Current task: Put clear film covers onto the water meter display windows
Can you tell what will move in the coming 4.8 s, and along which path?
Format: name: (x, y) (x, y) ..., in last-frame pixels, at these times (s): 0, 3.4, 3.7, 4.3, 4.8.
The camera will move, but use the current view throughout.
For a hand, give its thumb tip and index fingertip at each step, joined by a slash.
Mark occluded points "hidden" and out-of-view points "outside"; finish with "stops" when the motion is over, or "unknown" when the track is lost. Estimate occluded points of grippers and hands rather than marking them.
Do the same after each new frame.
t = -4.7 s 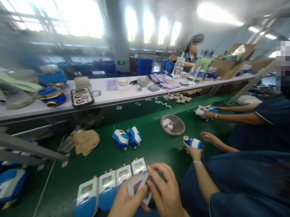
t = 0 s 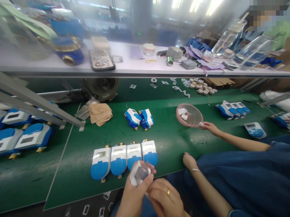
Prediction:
stack of clear film covers: (139, 174) (146, 162) (147, 161) stops
left hand: (148, 173)/(146, 165) (146, 157)/(145, 158) stops

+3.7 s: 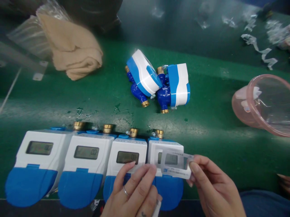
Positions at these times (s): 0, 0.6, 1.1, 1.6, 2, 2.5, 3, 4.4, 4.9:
stack of clear film covers: (157, 209) (157, 206) (156, 206) (156, 206) (156, 206) (156, 207) (156, 208) (155, 201) outside
clear film cover with printed border: (176, 164) (171, 162) (170, 163) (169, 163) (169, 163) (169, 163) (168, 162) (171, 158) (238, 169)
blue and white water meter: (166, 174) (166, 174) (166, 174) (166, 174) (166, 174) (166, 174) (166, 174) (175, 170) hidden
left hand: (157, 192)/(156, 192) (157, 190)/(154, 193) (155, 189)/(155, 191) (156, 190)/(155, 191) (156, 188)/(156, 191) (163, 191)/(158, 186) (156, 189)/(156, 192) (159, 187)/(160, 184) unknown
right hand: (193, 163)/(190, 169) (184, 162)/(184, 170) (184, 164)/(184, 171) (182, 162)/(183, 170) (182, 162)/(182, 170) (182, 161)/(182, 170) (182, 161)/(182, 168) (180, 153)/(175, 139) (238, 169)/(213, 154)

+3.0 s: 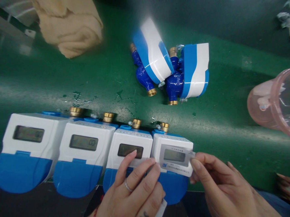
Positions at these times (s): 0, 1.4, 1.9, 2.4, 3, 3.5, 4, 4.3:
stack of clear film covers: (161, 208) (160, 199) outside hidden hidden hidden hidden hidden
clear film cover with printed border: (176, 160) (182, 158) (266, 178) hidden hidden hidden hidden hidden
blue and white water meter: (172, 168) (192, 175) hidden hidden hidden hidden hidden hidden
left hand: (162, 188)/(161, 189) (164, 184)/(165, 181) unknown
right hand: (192, 160)/(190, 167) (189, 151)/(183, 135) (264, 177)/(229, 155) unknown

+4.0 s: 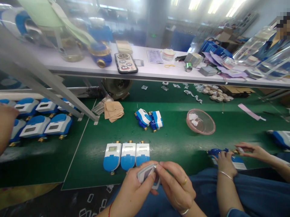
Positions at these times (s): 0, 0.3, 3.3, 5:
stack of clear film covers: (148, 175) (135, 163) hidden hidden
left hand: (159, 172)/(162, 168) (150, 168)/(148, 158) (138, 158)/(139, 155) (141, 156)/(139, 149)
right hand: (163, 172)/(157, 166) (156, 173)/(150, 173) unknown

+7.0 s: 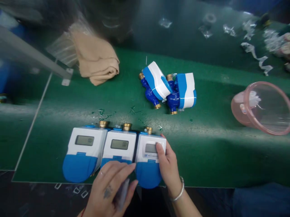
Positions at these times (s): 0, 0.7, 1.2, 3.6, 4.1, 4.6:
stack of clear film covers: (121, 194) hidden hidden outside hidden hidden
clear film cover with printed border: (152, 149) (226, 141) hidden hidden hidden hidden
blue and white water meter: (150, 159) (226, 150) (226, 150) hidden hidden hidden
blue and white water meter: (118, 152) (118, 152) (145, 162) (175, 169) stops
blue and white water meter: (83, 153) hidden hidden (141, 165) stops

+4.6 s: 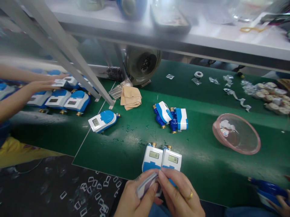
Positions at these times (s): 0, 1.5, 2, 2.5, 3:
stack of clear film covers: (147, 184) outside outside (140, 205) (137, 183)
left hand: (159, 182)/(162, 173) (171, 213)/(173, 192) outside/(176, 198) (159, 208)/(166, 186) (154, 195)/(144, 173)
right hand: (167, 185)/(161, 175) (180, 208)/(178, 202) outside (172, 208)/(159, 194) (155, 201)/(149, 206)

